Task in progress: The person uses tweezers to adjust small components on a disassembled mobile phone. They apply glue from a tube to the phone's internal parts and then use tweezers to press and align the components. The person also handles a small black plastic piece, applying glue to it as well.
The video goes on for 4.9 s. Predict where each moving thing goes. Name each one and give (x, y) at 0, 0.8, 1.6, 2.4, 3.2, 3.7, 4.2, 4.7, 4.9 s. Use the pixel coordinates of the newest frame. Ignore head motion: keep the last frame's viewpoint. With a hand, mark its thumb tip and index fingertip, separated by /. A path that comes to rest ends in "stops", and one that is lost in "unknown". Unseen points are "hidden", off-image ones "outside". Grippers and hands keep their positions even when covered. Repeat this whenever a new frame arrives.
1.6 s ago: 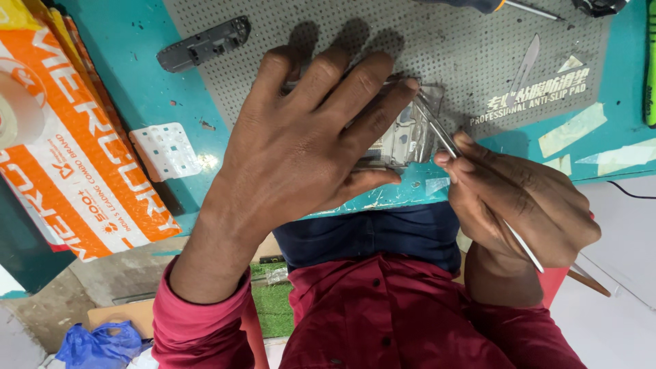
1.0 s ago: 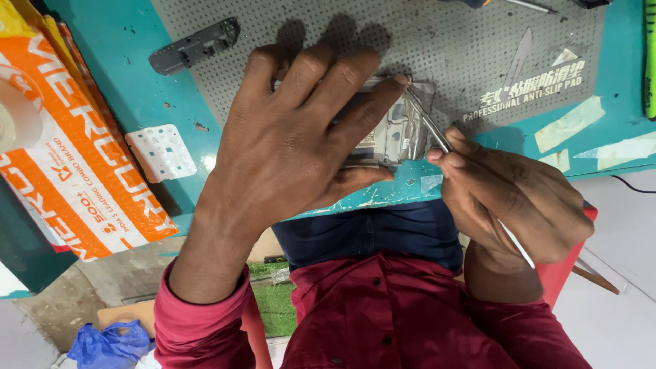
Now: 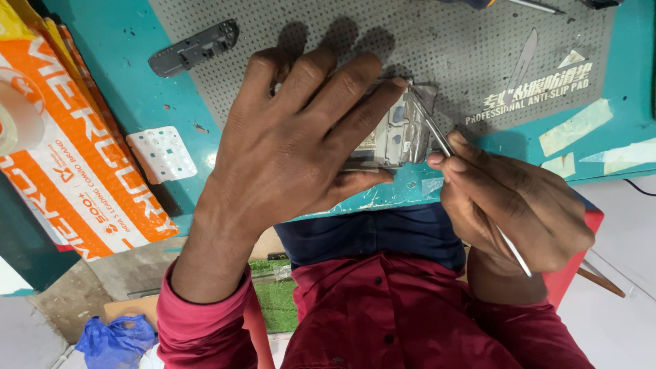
silver metal tweezers: (466, 177) (465, 179) (465, 181) (468, 180) (463, 183) (476, 187) (467, 184) (467, 187) (459, 181)
left hand: (402, 185)/(395, 82) (401, 186)/(395, 81) (383, 197)/(392, 86) (383, 196)/(390, 88) (378, 194)/(382, 99) stops
right hand: (458, 146)/(459, 154) (455, 154)/(459, 156) (457, 151)/(458, 159) (453, 151)/(460, 157) (425, 149)/(456, 161) (442, 146)/(456, 150) (432, 143)/(440, 146) (434, 146)/(443, 152) (439, 145)/(437, 151)

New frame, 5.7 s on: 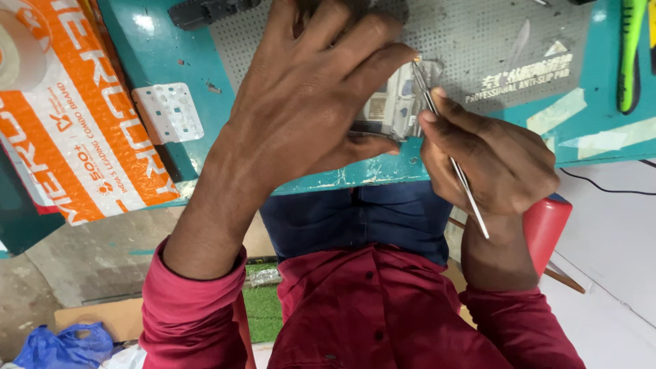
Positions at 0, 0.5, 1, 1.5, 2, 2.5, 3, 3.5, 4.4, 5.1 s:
silver metal tweezers: (448, 149) (452, 149) (485, 139) (529, 134) (602, 102) (566, 107) (543, 102) (539, 101) (545, 87) (558, 56)
left hand: (386, 152)/(401, 54) (384, 152)/(401, 54) (384, 156)/(399, 53) (381, 159)/(405, 55) (383, 163)/(415, 55) (383, 161)/(409, 51) (381, 154)/(402, 47) (384, 151)/(397, 46) (384, 150)/(405, 48) (390, 158)/(414, 50)
right hand: (435, 111)/(434, 119) (434, 109)/(440, 116) (453, 98)/(456, 93) (500, 102)/(505, 97) (594, 115)/(589, 71) (527, 73)/(540, 75) (472, 63)/(479, 75) (465, 62)/(479, 71) (460, 47)/(463, 62) (478, 41)/(475, 53)

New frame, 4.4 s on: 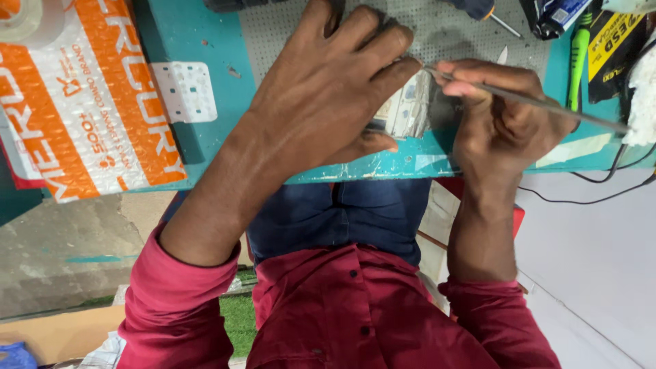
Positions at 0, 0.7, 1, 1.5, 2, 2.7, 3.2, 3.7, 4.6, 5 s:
silver metal tweezers: (523, 98) (532, 75) (543, 96) (542, 92) (531, 96) (542, 97) (528, 95) (533, 95) (528, 99) (519, 100)
right hand: (459, 64)/(460, 76) (474, 59)/(471, 68) (479, 68)/(474, 77) (476, 64)/(470, 74) (469, 67)/(470, 74) (478, 67)/(475, 79) (465, 63)/(471, 70) (465, 63)/(472, 67) (460, 71)/(467, 71) (455, 71)/(461, 71)

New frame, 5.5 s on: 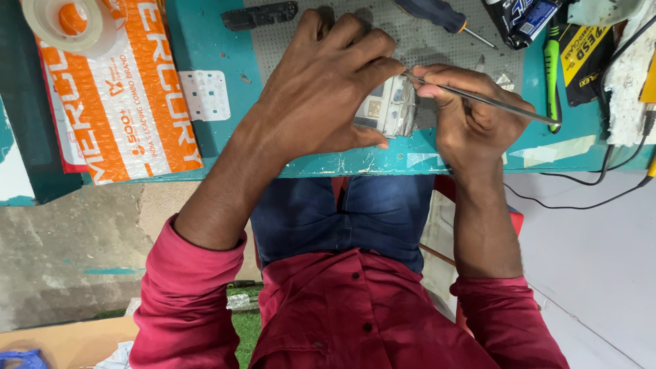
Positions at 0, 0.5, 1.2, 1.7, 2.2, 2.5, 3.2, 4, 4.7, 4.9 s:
silver metal tweezers: (479, 97) (485, 98) (468, 114) (471, 109) (463, 116) (480, 97) (494, 78) (462, 144) (441, 156) (428, 147)
left hand: (375, 148)/(399, 68) (375, 148)/(398, 70) (374, 149)/(398, 70) (373, 150)/(393, 72) (374, 150)/(392, 72) (372, 153)/(392, 76) (374, 154)/(393, 80) (376, 144)/(395, 63) (377, 137)/(388, 67) (381, 134)/(390, 67)
right hand: (425, 78)/(432, 77) (433, 76)/(438, 79) (421, 84)/(427, 84) (418, 85)/(426, 83) (416, 87)/(422, 87) (428, 79)/(427, 84) (432, 52)/(434, 67) (417, 110)/(438, 103) (424, 140)/(428, 125) (415, 136)/(419, 118)

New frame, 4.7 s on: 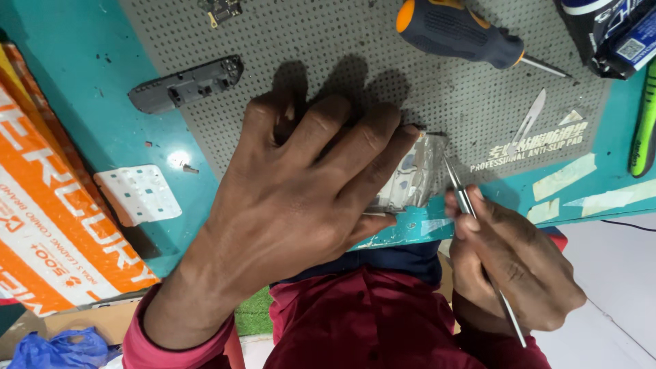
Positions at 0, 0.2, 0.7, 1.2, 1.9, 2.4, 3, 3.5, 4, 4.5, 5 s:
silver metal tweezers: (482, 251) (462, 241) (453, 239) (439, 232) (442, 222) (446, 219) (439, 218) (442, 218) (444, 222) (524, 227) (565, 205)
disassembled mobile phone: (381, 172) (385, 173) (386, 174) (386, 171) (376, 163) (375, 161) (376, 161) (378, 162) (376, 166) (375, 175) (384, 198)
left hand: (386, 232)/(403, 131) (392, 230)/(407, 131) (395, 229)/(406, 132) (393, 222)/(405, 126) (395, 223)/(403, 111) (391, 221)/(401, 109) (388, 221)/(402, 111) (387, 222)/(402, 113) (384, 225)/(405, 124) (389, 222)/(417, 125) (409, 235)/(416, 151)
right hand: (459, 206)/(467, 200) (445, 203)/(452, 199) (437, 205)/(447, 203) (426, 196)/(433, 199) (432, 181)/(440, 179) (430, 179)/(442, 180) (427, 175)/(437, 177) (435, 175)/(438, 175) (430, 181)/(439, 182) (502, 199)/(516, 192) (525, 195)/(542, 198)

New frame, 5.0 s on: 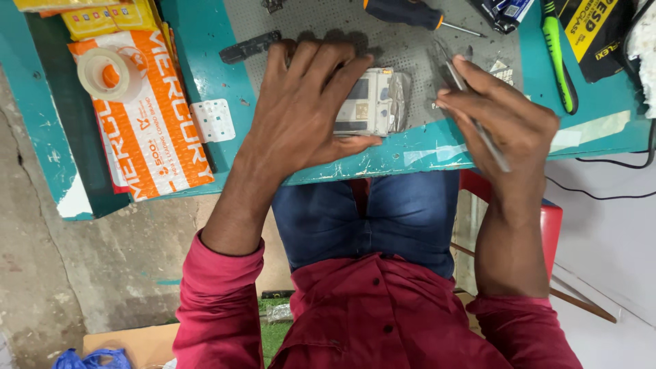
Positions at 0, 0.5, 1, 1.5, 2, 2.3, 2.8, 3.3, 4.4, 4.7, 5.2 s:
silver metal tweezers: (470, 108) (434, 84) (427, 54) stops
disassembled mobile phone: (355, 103) (351, 95) (353, 86) (344, 98) stops
left hand: (379, 145)/(363, 58) (372, 124)/(366, 51) (370, 98)/(369, 65) (354, 102)/(370, 86) (360, 100)/(374, 85) (363, 104)/(377, 89) (362, 104)/(380, 90) (365, 103)/(383, 89) (363, 101)/(384, 88) (363, 103)/(385, 90) (373, 100)/(380, 90)
right hand: (441, 101)/(446, 93) (447, 99)/(417, 81) (390, 91)/(412, 56) (392, 92)/(407, 82) (393, 109)/(401, 99) (398, 109)/(404, 102) stops

